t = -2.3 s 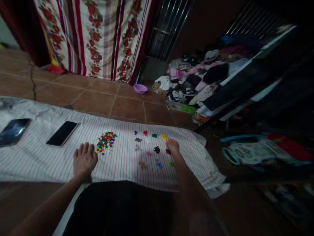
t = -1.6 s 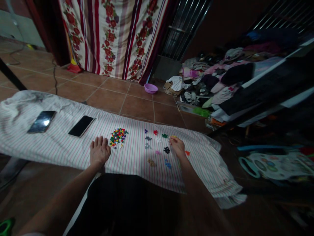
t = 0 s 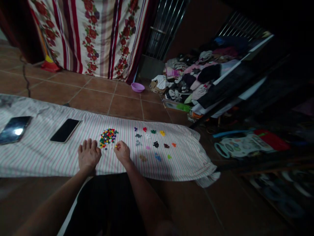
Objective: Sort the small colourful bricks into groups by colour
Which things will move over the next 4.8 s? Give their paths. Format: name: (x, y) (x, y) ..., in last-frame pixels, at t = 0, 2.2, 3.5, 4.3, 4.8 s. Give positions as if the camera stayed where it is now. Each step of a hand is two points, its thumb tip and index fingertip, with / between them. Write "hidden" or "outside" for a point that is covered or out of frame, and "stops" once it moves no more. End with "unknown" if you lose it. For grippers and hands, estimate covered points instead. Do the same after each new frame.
small yellow brick: (116, 147) (166, 135) hidden hidden hidden
right hand: (116, 148)/(115, 147) (166, 134)/(166, 132) (133, 137)/(131, 135) (113, 143)/(113, 142) (115, 143)/(114, 142)

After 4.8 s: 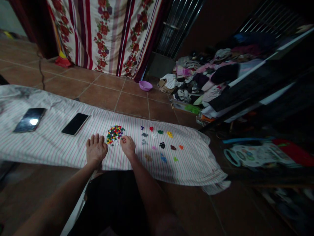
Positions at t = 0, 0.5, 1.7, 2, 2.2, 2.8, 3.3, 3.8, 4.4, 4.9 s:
small white brick: (121, 140) (130, 136) (161, 136) (161, 135) (161, 134) hidden hidden hidden hidden hidden
small white brick: hidden hidden hidden hidden hidden hidden (117, 141) (117, 141) (123, 138) (146, 136)
right hand: (122, 140)/(120, 139) (131, 138)/(129, 135) (163, 136)/(162, 135) (162, 135)/(161, 136) (162, 136)/(161, 136) (144, 132)/(141, 132) (118, 141)/(117, 140) (118, 141)/(117, 140) (125, 139)/(123, 138) (148, 137)/(146, 135)

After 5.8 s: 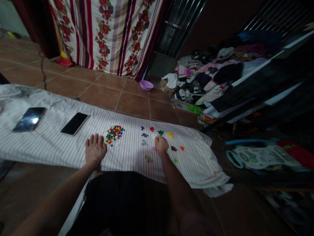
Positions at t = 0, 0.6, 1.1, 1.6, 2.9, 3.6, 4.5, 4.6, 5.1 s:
small white brick: hidden hidden hidden (116, 144) (155, 135) (155, 134) hidden hidden hidden
right hand: (157, 139)/(156, 140) (156, 138)/(154, 138) (131, 139)/(129, 138) (117, 145)/(115, 144) (157, 136)/(155, 134) (157, 136)/(154, 135) (136, 134)/(132, 133) (130, 136)/(127, 135) (118, 139)/(118, 139)

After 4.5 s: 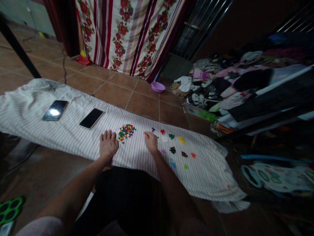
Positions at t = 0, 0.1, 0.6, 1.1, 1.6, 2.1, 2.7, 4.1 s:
small red brick: hidden hidden hidden (130, 138) (136, 137) (153, 133) (165, 133) hidden
right hand: (146, 135)/(143, 133) (141, 136)/(137, 135) (129, 137)/(129, 137) (131, 140)/(130, 140) (137, 141)/(134, 138) (154, 135)/(151, 132) (167, 134)/(165, 131) (137, 134)/(133, 131)

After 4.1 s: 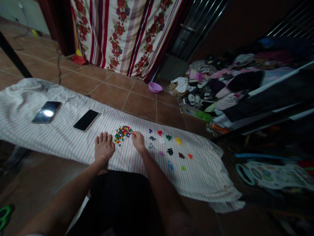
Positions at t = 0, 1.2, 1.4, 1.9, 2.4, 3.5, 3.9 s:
small lime green brick: hidden hidden hidden hidden (126, 140) (181, 167) (185, 169)
right hand: (134, 135)/(129, 133) (129, 141)/(127, 135) (129, 141)/(126, 137) (127, 142)/(125, 140) (126, 142)/(125, 140) (181, 166)/(180, 164) (183, 169)/(183, 166)

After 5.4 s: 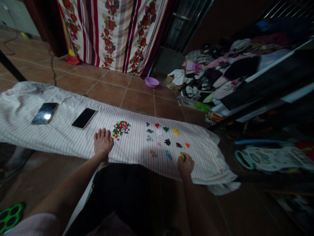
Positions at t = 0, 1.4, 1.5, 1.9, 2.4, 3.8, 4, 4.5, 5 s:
small light blue brick: hidden hidden hidden hidden (119, 134) (149, 141) (169, 153) (168, 153) (168, 155)
right hand: (181, 157)/(181, 154) (148, 140)/(144, 137) (138, 139)/(134, 136) (120, 136)/(117, 133) (119, 136)/(117, 134) (149, 144)/(148, 140) (169, 153)/(167, 151) (170, 154)/(167, 151) (166, 152)/(164, 152)

